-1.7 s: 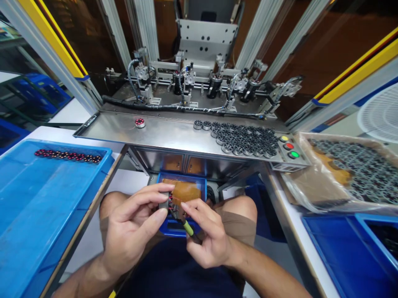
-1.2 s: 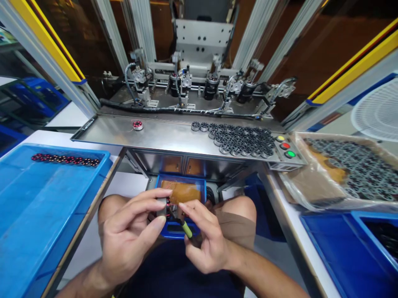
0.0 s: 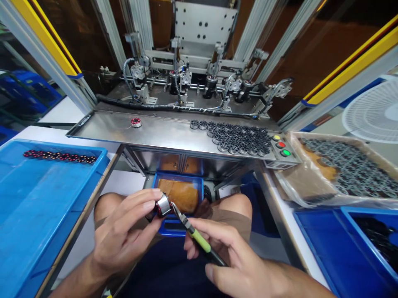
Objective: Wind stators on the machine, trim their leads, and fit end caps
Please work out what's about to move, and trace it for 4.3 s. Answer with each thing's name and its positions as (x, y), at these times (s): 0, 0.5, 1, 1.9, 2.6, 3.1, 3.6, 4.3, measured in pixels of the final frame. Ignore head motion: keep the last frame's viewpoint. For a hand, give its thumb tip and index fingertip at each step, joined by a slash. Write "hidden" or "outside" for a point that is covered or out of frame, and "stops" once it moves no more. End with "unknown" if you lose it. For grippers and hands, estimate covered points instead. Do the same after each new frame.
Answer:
stator with red windings: (162, 205) (162, 209) (162, 209) (50, 210) (93, 168) hidden hidden hidden
green and black cutting pliers: (197, 236) (196, 238) (196, 237) (189, 147) (157, 129) (163, 132) stops
stator with red windings: (136, 122) (136, 122) (136, 122) (136, 122) (136, 122) (136, 122) (136, 123) (166, 194)
left hand: (156, 217)/(155, 201) (156, 221)/(154, 205) (154, 219)/(154, 203) (52, 213)/(41, 198) (97, 166)/(98, 164) unknown
right hand: (212, 270)/(193, 221) (208, 275)/(186, 224) (208, 272)/(186, 221) (189, 158)/(182, 138) (157, 131)/(161, 126) unknown

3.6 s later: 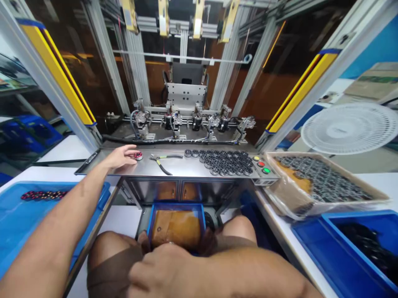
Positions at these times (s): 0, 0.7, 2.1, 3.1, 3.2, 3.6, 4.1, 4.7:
stator with red windings: (137, 156) (170, 218) (176, 226) (177, 234) (175, 234) (172, 236) (169, 231) (173, 236)
left hand: (138, 150)/(138, 148) (169, 226)/(165, 199) (179, 237)/(170, 203) (182, 240)/(180, 219) (181, 240)/(178, 219) (181, 239)/(179, 219) (180, 235)/(175, 214) (182, 240)/(184, 220)
right hand: (147, 295)/(152, 292) (186, 215)/(190, 224) (195, 248)/(197, 236) (191, 227)/(194, 229) (195, 219)/(196, 227) (193, 216)/(194, 222) (192, 230)/(194, 233) (193, 236)/(191, 226)

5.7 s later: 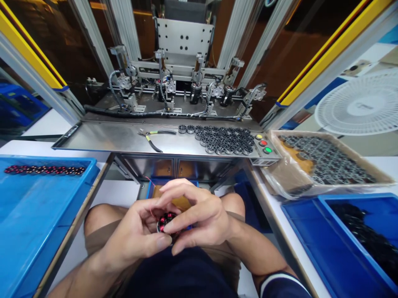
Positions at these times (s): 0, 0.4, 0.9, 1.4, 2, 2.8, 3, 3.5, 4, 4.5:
stator with red windings: (167, 224) (169, 220) (162, 218) (169, 213) (172, 209) (175, 203) (178, 207) (180, 209) (176, 214) (178, 212)
left hand: (172, 238)/(179, 211) (172, 237)/(175, 205) (171, 228)/(160, 206) (169, 229)/(173, 199) (158, 242)/(155, 221) (175, 216)/(172, 202) (172, 215)/(168, 202) (173, 220)/(162, 200) (173, 210)/(185, 198) (174, 213)/(181, 197)
right hand: (169, 254)/(169, 234) (185, 235)/(182, 232) (183, 226)/(178, 222) (187, 214)/(181, 219) (191, 200)/(190, 215) (189, 194)/(191, 210) (189, 192)/(191, 206) (192, 193)/(192, 206) (192, 226)/(188, 220) (187, 226)/(181, 207)

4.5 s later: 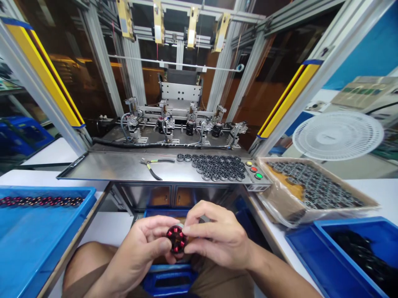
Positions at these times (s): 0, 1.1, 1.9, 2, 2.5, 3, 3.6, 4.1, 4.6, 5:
stator with red windings: (177, 239) (162, 232) (164, 225) (161, 225) (174, 224) (163, 213) (176, 236) (181, 240) (168, 226) (168, 228)
left hand: (173, 241)/(179, 225) (160, 245)/(168, 222) (158, 242)/(162, 211) (145, 235)/(152, 212) (167, 224)/(180, 216) (168, 225)/(160, 205) (176, 254)/(177, 231) (163, 200)/(164, 197) (171, 240)/(168, 209) (169, 243)/(168, 214)
right hand: (186, 252)/(180, 234) (178, 231)/(172, 234) (182, 218)/(177, 223) (181, 216)/(177, 221) (180, 221)/(180, 225) (178, 226)/(177, 235) (189, 235)/(167, 231) (180, 263)/(181, 225) (181, 251)/(183, 222) (180, 233)/(184, 241)

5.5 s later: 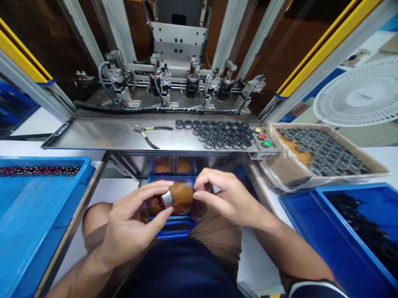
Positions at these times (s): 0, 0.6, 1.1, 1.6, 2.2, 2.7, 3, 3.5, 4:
green and black cutting pliers: (149, 133) (149, 133) (147, 133) (171, 192) (168, 219) (171, 221) (166, 223) (169, 222) (165, 223)
stator with red windings: (165, 199) (123, 206) (101, 198) (110, 192) (133, 194) (133, 197) (130, 201) (131, 204) (134, 209)
left hand: (168, 210)/(167, 187) (127, 219)/(118, 197) (98, 206)/(95, 189) (108, 192)/(111, 178) (139, 202)/(132, 181) (135, 204)/(131, 186) (129, 204)/(128, 195) (132, 209)/(130, 201) (133, 217)/(133, 207)
right hand: (190, 200)/(195, 195) (145, 154)/(151, 150) (148, 140)/(149, 131) (165, 212)/(161, 182) (171, 232)/(154, 202) (175, 232)/(154, 206) (173, 235)/(151, 205) (174, 233)/(153, 205) (170, 234)/(149, 205)

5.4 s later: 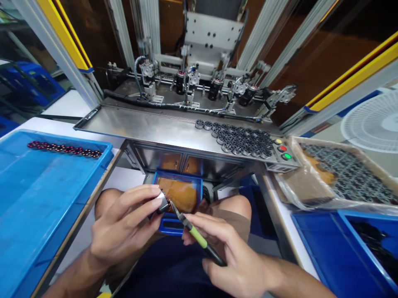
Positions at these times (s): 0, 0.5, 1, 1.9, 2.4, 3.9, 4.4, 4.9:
green and black cutting pliers: (196, 234) (195, 232) (196, 234) (204, 218) (195, 173) (148, 124) (148, 124) hidden
stator with red windings: (160, 203) (160, 200) (161, 202) (159, 197) (43, 194) (91, 161) hidden hidden
left hand: (155, 208)/(163, 201) (155, 206)/(162, 202) (152, 212)/(154, 206) (155, 207)/(152, 198) (51, 196)/(31, 186) (96, 159)/(94, 154) unknown
right hand: (210, 262)/(181, 220) (208, 262)/(183, 217) (212, 264)/(182, 219) (206, 247)/(193, 205) (190, 184)/(182, 164) unknown

